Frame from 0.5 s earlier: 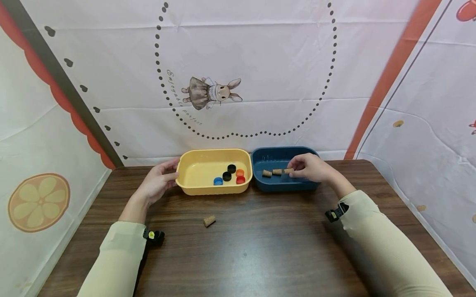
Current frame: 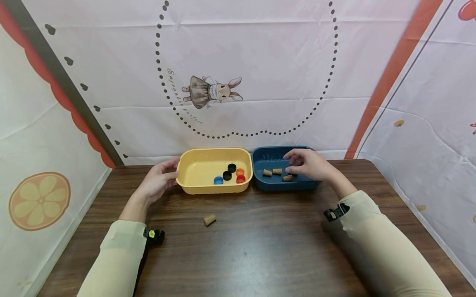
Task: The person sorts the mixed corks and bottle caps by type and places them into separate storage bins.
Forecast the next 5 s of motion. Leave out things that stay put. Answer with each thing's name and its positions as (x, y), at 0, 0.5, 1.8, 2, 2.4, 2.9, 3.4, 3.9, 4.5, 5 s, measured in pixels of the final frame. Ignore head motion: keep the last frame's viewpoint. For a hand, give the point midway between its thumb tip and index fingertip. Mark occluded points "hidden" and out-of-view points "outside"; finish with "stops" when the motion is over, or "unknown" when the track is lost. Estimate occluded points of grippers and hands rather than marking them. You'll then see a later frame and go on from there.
tan cylindrical cork: (210, 219) (210, 219) (210, 219) (210, 219) (210, 219) (210, 219) (209, 219) (210, 219) (219, 202) (241, 180)
right hand: (282, 165) (269, 167) (222, 202) (219, 205) (213, 210) (207, 216) (204, 222) (206, 221) (215, 204) (237, 182)

